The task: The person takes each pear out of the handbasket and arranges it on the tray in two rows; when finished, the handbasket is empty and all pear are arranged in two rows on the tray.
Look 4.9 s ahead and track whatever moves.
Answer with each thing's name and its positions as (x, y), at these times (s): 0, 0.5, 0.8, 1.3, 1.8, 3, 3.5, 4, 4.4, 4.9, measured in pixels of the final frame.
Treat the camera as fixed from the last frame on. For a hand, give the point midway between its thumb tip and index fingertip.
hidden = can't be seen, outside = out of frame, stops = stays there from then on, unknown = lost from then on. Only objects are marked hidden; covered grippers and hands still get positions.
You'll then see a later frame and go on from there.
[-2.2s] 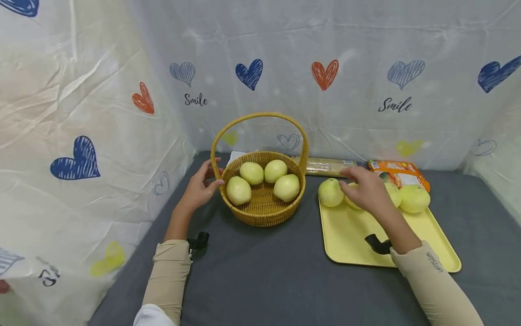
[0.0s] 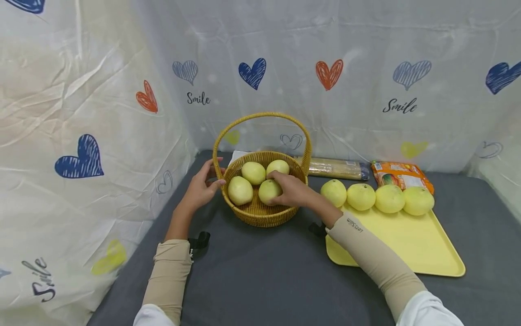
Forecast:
pale yellow-green pear: (271, 192) (270, 192) (270, 191) (271, 189) (283, 187) (343, 212) (340, 218) stops
right hand: (265, 192) (264, 191) (264, 190) (266, 186) (279, 185) (339, 209) (337, 215) (330, 203) (283, 186) (269, 176)

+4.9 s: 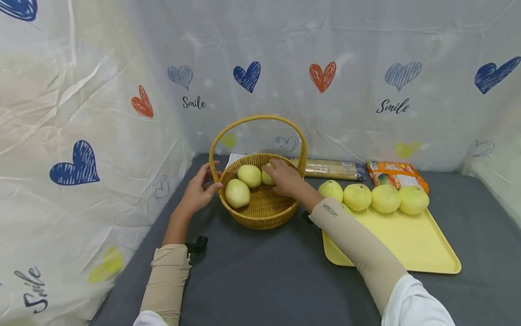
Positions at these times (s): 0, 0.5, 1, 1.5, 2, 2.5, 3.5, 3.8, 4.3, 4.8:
pale yellow-green pear: (273, 174) (272, 176) (271, 176) (270, 181) (269, 182) (271, 186) (297, 190) (308, 192) (323, 192) (348, 191)
right hand: (266, 178) (267, 174) (266, 173) (265, 177) (266, 180) (269, 183) (298, 187) (310, 189) (326, 188) (350, 186)

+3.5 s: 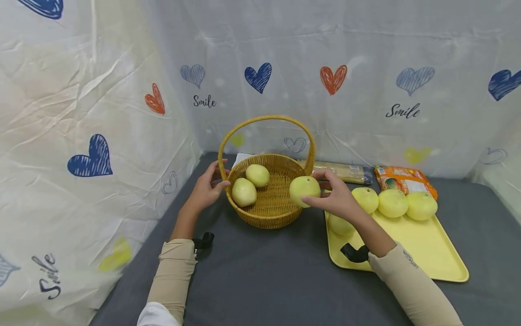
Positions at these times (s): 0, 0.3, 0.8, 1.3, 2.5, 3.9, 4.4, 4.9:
pale yellow-green pear: (304, 191) (315, 193) (331, 194) (356, 194) (373, 220) stops
right hand: (306, 188) (317, 190) (334, 189) (358, 189) (375, 215) (334, 198) (281, 186) (257, 183)

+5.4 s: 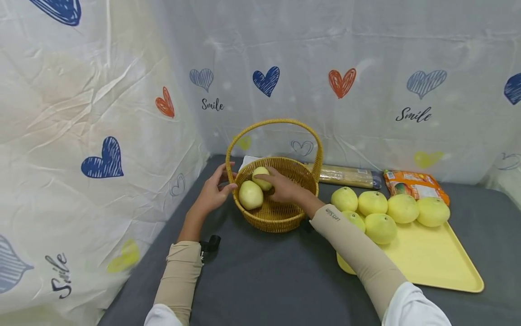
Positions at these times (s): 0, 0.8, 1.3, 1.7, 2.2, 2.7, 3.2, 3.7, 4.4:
pale yellow-green pear: (263, 178) (279, 187) (275, 194) (274, 198) (275, 198) (281, 200) (305, 200) (342, 201) (390, 202)
right hand: (260, 187) (273, 177) (271, 190) (272, 195) (272, 195) (277, 196) (302, 196) (338, 195) (388, 196)

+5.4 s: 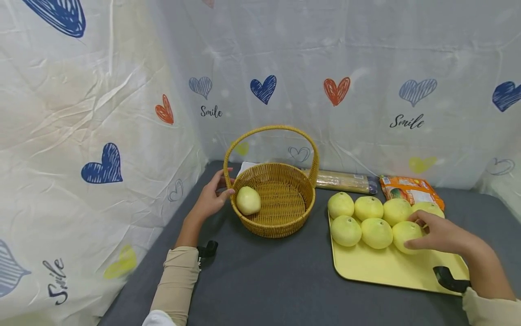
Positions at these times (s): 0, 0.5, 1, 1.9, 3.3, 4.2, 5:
pale yellow-green pear: (248, 200) (248, 200) (248, 200) (248, 200) (258, 203) (301, 200) (401, 203)
right hand: (405, 233) (407, 234) (407, 232) (272, 189) (256, 198) (304, 195) (407, 196)

